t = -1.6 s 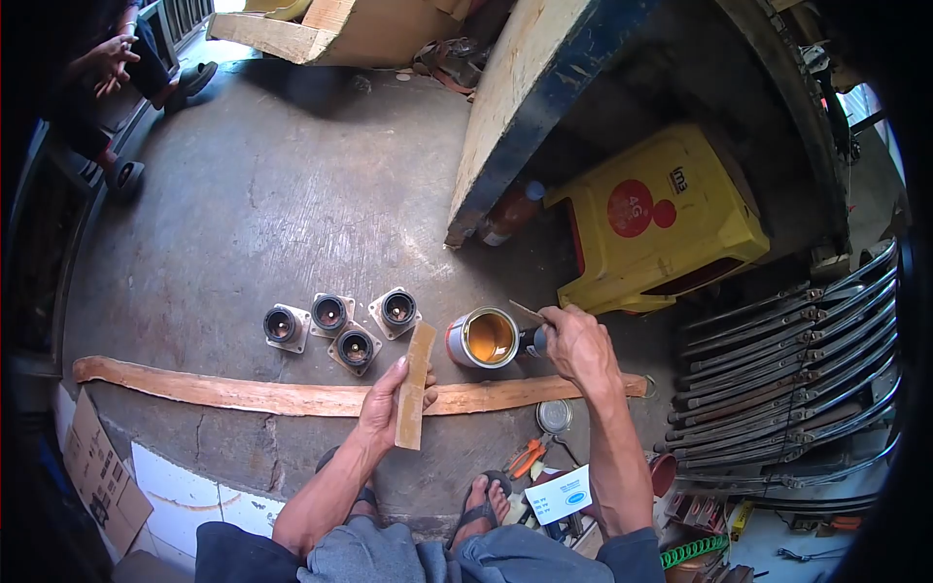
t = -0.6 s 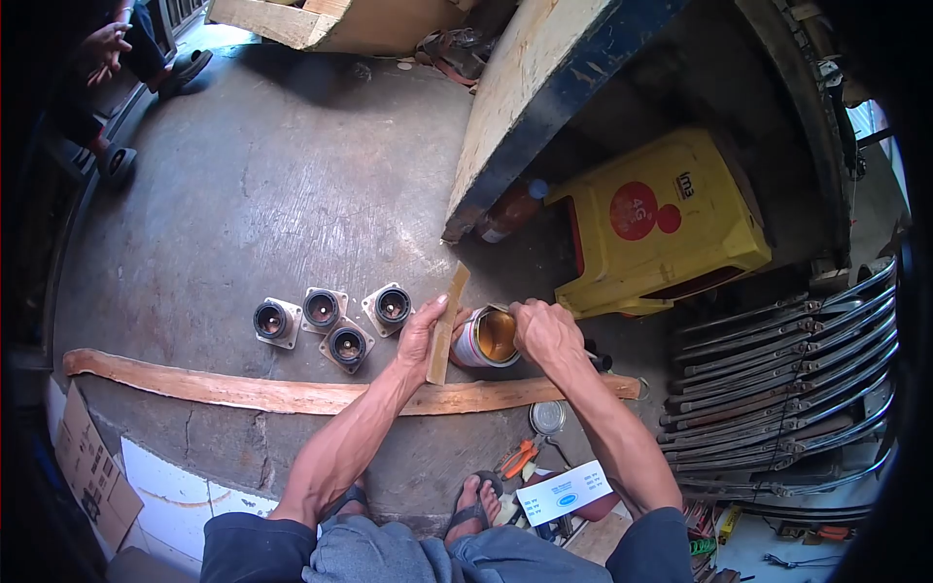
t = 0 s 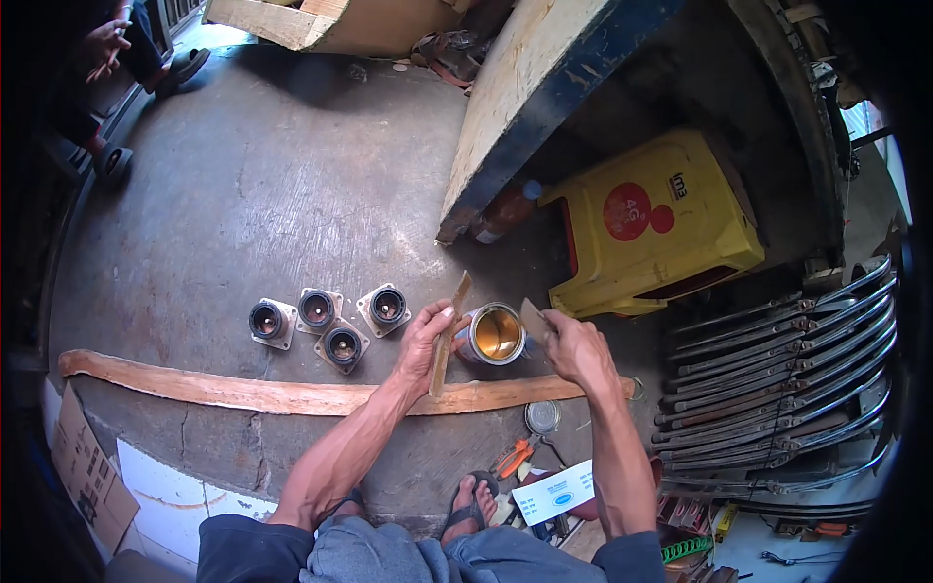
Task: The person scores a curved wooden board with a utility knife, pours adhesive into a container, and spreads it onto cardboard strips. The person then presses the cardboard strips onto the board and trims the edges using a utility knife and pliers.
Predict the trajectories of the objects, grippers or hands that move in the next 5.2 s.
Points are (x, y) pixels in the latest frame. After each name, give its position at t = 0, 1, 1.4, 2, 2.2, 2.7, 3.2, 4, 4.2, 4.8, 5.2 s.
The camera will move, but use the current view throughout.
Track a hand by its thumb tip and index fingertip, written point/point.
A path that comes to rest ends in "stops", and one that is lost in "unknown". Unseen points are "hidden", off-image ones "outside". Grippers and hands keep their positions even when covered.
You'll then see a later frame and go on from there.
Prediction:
glue-coated cardboard strip: (449, 334) (458, 349) (459, 347) (460, 349) (460, 350) (459, 350) (452, 348) (459, 361) (459, 367) (444, 354) (446, 352)
cardboard spreader strip: (535, 322) (519, 312) (506, 297) (518, 346) (525, 363) (539, 385) (521, 394) (489, 354) (475, 374) (448, 429) (487, 381)
left hand: (447, 310)/(449, 302) (459, 327)/(458, 320) (461, 326)/(459, 320) (463, 327)/(460, 321) (462, 328)/(461, 323) (459, 328)/(462, 323) (449, 324)/(458, 320) (438, 323)/(475, 338) (445, 324)/(483, 335) (425, 315)/(466, 330) (421, 313)/(461, 316)
right hand: (542, 340)/(534, 326) (533, 329)/(523, 303) (525, 308)/(514, 294) (532, 344)/(536, 346) (528, 367)/(538, 356) (527, 363)/(533, 361) (510, 355)/(504, 363) (495, 371)/(496, 344) (491, 388)/(479, 365) (469, 436)/(438, 422) (502, 398)/(479, 378)

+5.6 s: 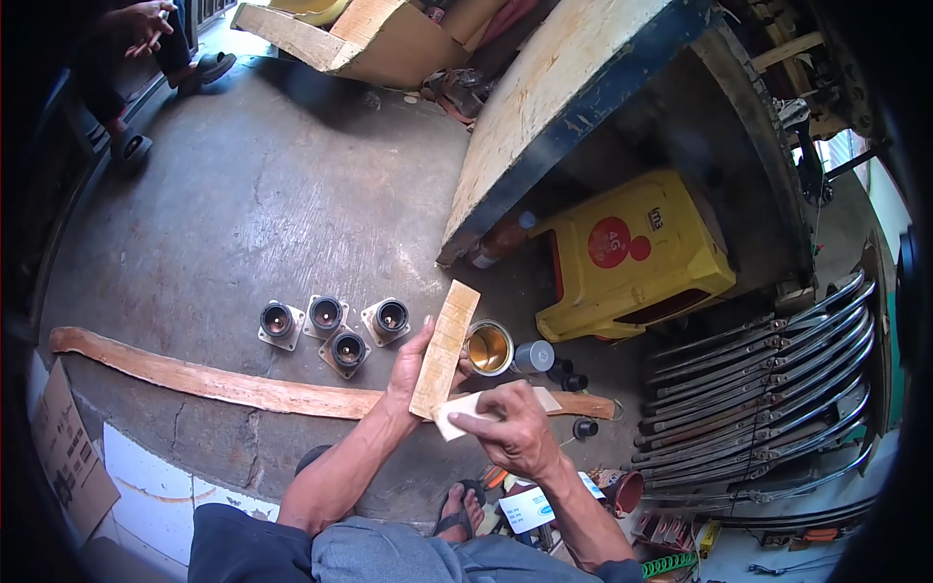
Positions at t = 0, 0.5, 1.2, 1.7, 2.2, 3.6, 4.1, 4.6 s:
glue-coated cardboard strip: (445, 350) (438, 332) (445, 364) (451, 378) (445, 380) (411, 376) (437, 392) (462, 406)
cardboard spreader strip: (493, 410) (495, 414) (538, 340) (554, 351) (521, 414) hidden hidden (528, 466)
left hand: (427, 315)/(461, 320) (427, 316)/(456, 314) (443, 380)/(458, 358) (443, 393)/(468, 364) (428, 400)/(459, 376) (410, 395)/(418, 378) unknown
right hand: (482, 430)/(457, 414) (483, 438)/(455, 428) (509, 373)/(497, 350) (536, 367)/(528, 342) (526, 362)/(521, 374) (507, 459)/(513, 459) unknown

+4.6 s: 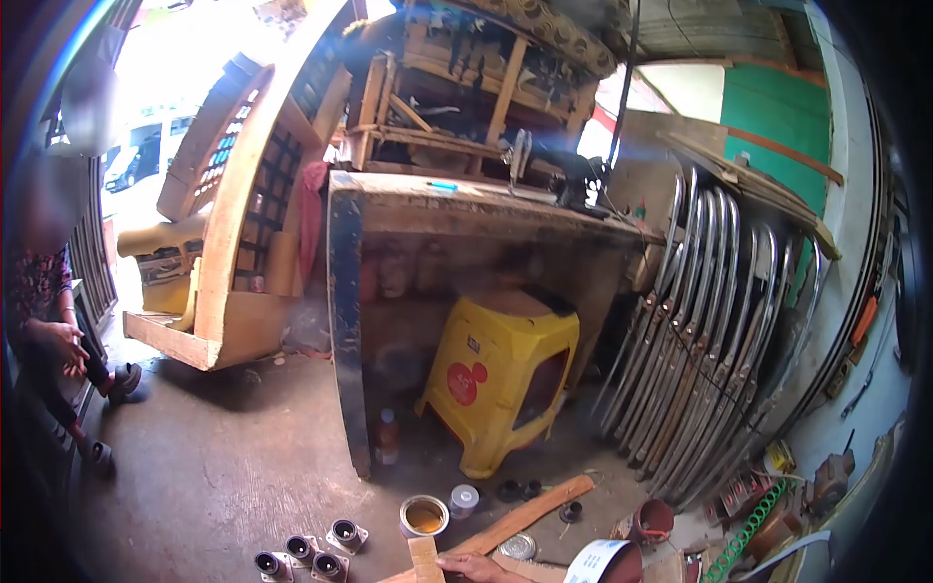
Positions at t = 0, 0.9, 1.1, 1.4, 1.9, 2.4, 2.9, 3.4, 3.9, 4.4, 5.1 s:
glue-coated cardboard strip: (426, 563) outside outside outside outside (452, 547) (480, 544) (418, 577) (408, 578) (408, 579) (417, 577)
left hand: outside/(440, 582) outside outside outside outside outside outside/(372, 580) outside outside/(371, 581) outside/(375, 582) outside
right hand: (436, 558)/(429, 556) outside outside (469, 572)/(458, 576) (461, 569)/(445, 576) (446, 561)/(440, 539) (476, 557)/(468, 535) outside/(405, 575) outside/(398, 577) outside/(397, 577) (440, 582)/(432, 565)

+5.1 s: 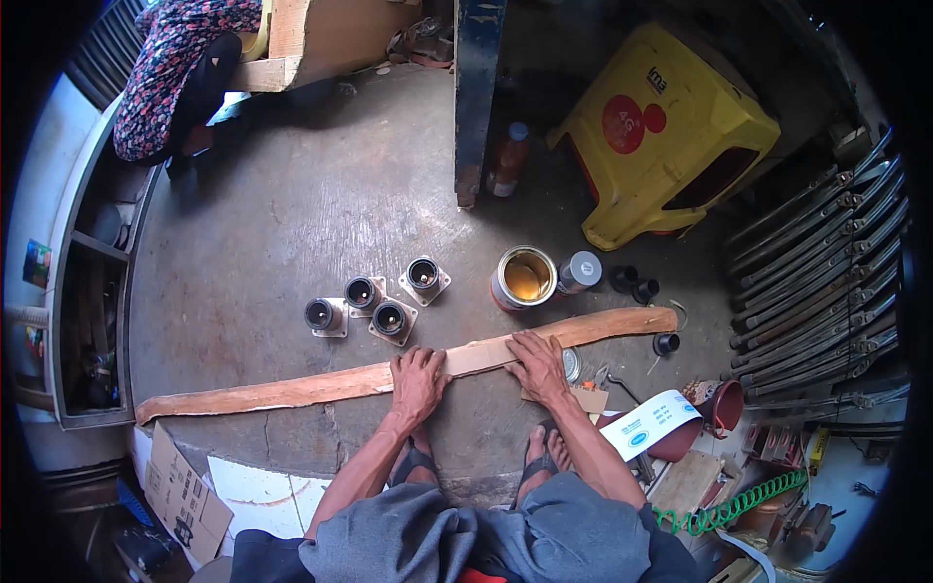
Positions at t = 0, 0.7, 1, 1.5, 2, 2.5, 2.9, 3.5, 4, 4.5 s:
cardboard spreader strip: (583, 399) (583, 399) (583, 399) (583, 399) (583, 399) (583, 399) (579, 394) (562, 441) stops
orange-handled pliers: (582, 403) (582, 403) (582, 403) (582, 403) (582, 403) (582, 403) (582, 403) (595, 388) stops
left hand: (449, 378)/(443, 353) (470, 392)/(474, 358) (482, 398)/(479, 359) (488, 399)/(480, 358) (491, 399)/(481, 356) (472, 382)/(478, 351) (464, 378)/(480, 352) (475, 381)/(483, 355) (472, 373)/(478, 341) (400, 234)/(401, 207)
right hand: (510, 369)/(510, 343) (507, 366)/(501, 348) (491, 390)/(486, 358) (485, 385)/(490, 354) (497, 371)/(508, 340) (496, 351)/(507, 326) (550, 409)/(560, 380) (572, 391)/(586, 398) (585, 402)/(613, 392) (597, 402)/(607, 391)

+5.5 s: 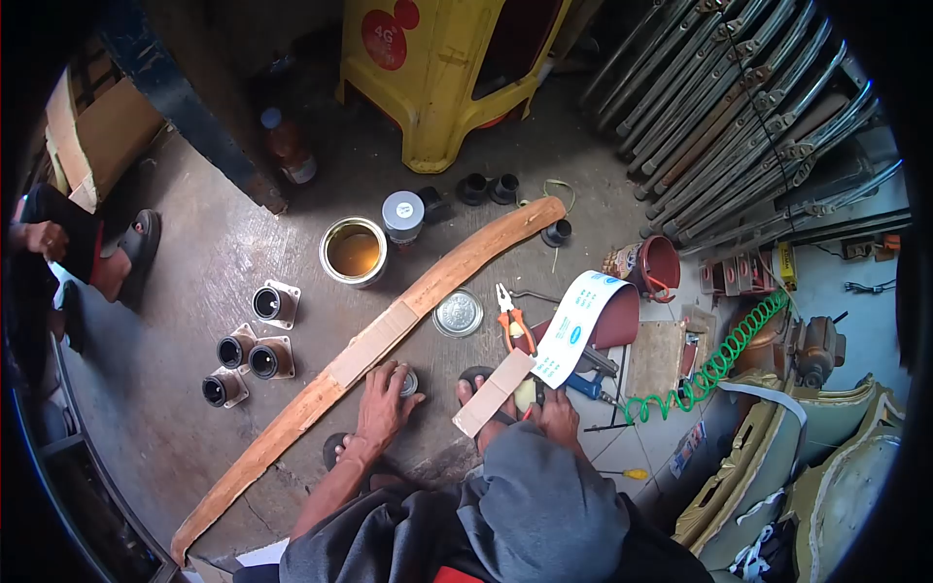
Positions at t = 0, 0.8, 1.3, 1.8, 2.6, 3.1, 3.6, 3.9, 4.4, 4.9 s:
cardboard spreader strip: (493, 392) (525, 353) (552, 257) stops
small tin can: (405, 383) (400, 384) (403, 385) (395, 370) (395, 360) (400, 381) (407, 392) (408, 395) (419, 406) (385, 362)
small round tin lid: (407, 382) (402, 382) (405, 384) (396, 367) (396, 356) (400, 379) (406, 390) (409, 394) (422, 405) (428, 389)
orange-handled pliers: (512, 319) (512, 319) (521, 310) (571, 307) stops
small pale-handled prying tool: hidden hidden (511, 331) (514, 327) (424, 347) (421, 360) (422, 371) (421, 373) (440, 380) (456, 391)
curled white-backed red sandpaper: (582, 325) (590, 311) (605, 309) stops
left hand: (420, 399)/(405, 365) (412, 403)/(402, 368) (416, 406)/(402, 370) (407, 387)/(380, 348) (408, 376)/(376, 338) (413, 403)/(391, 356) (420, 419)/(397, 370) (423, 426)/(404, 374) (425, 440)/(419, 378) (401, 385)/(369, 339)
right hand: (536, 405)/(547, 394) (522, 346)/(519, 332) (519, 338)/(543, 292) (508, 335)/(523, 324) (426, 351)/(425, 338) (414, 363)/(430, 354) (416, 378)/(434, 372) (415, 383)/(435, 376) (427, 399)/(438, 389) (452, 398)/(459, 386)

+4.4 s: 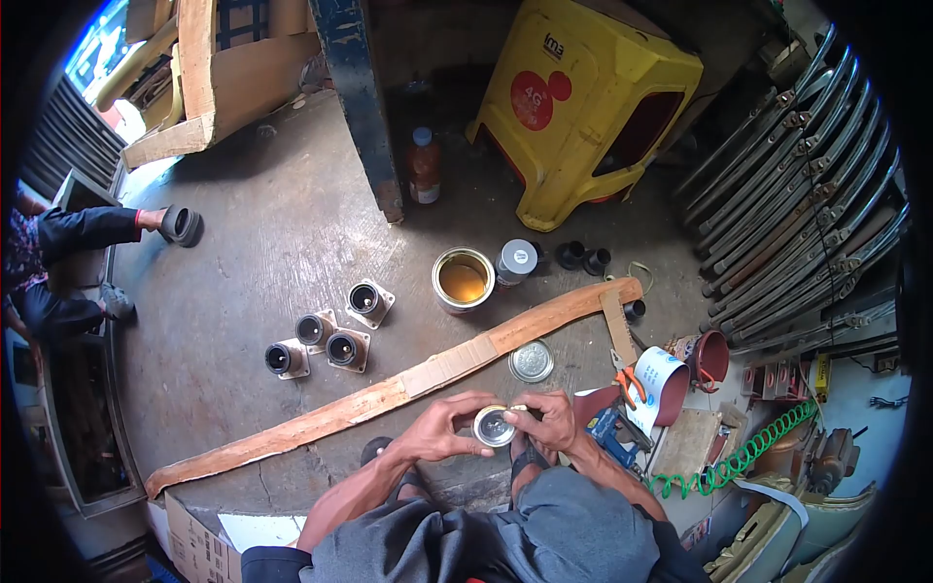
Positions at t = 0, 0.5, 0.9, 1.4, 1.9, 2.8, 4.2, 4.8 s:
large adhesive can: (462, 280) (462, 280) (462, 280) (459, 276) (430, 286) (694, 138) (790, 142) (835, 153)
small tin can: (493, 426) (472, 380) (445, 373) (415, 392) (407, 384) (532, 294) (563, 336) (595, 320)
small round tin lid: (496, 426) (497, 416) (529, 396) stops
small pale-handled prying tool: (518, 408) (521, 424) (546, 401) hidden hidden hidden hidden hidden
left hand: (490, 456)/(500, 402) (480, 404)/(466, 356) (461, 396)/(435, 351) (434, 414)/(406, 372) (427, 404)/(397, 363) (557, 337)/(518, 246) (592, 390)/(544, 277) (624, 390)/(574, 244)
right hand: (503, 421)/(512, 416) (516, 429)/(525, 420) (547, 414)/(545, 388) (429, 307)/(489, 273) (432, 320)/(467, 257) (679, 216)/(802, 149) unknown

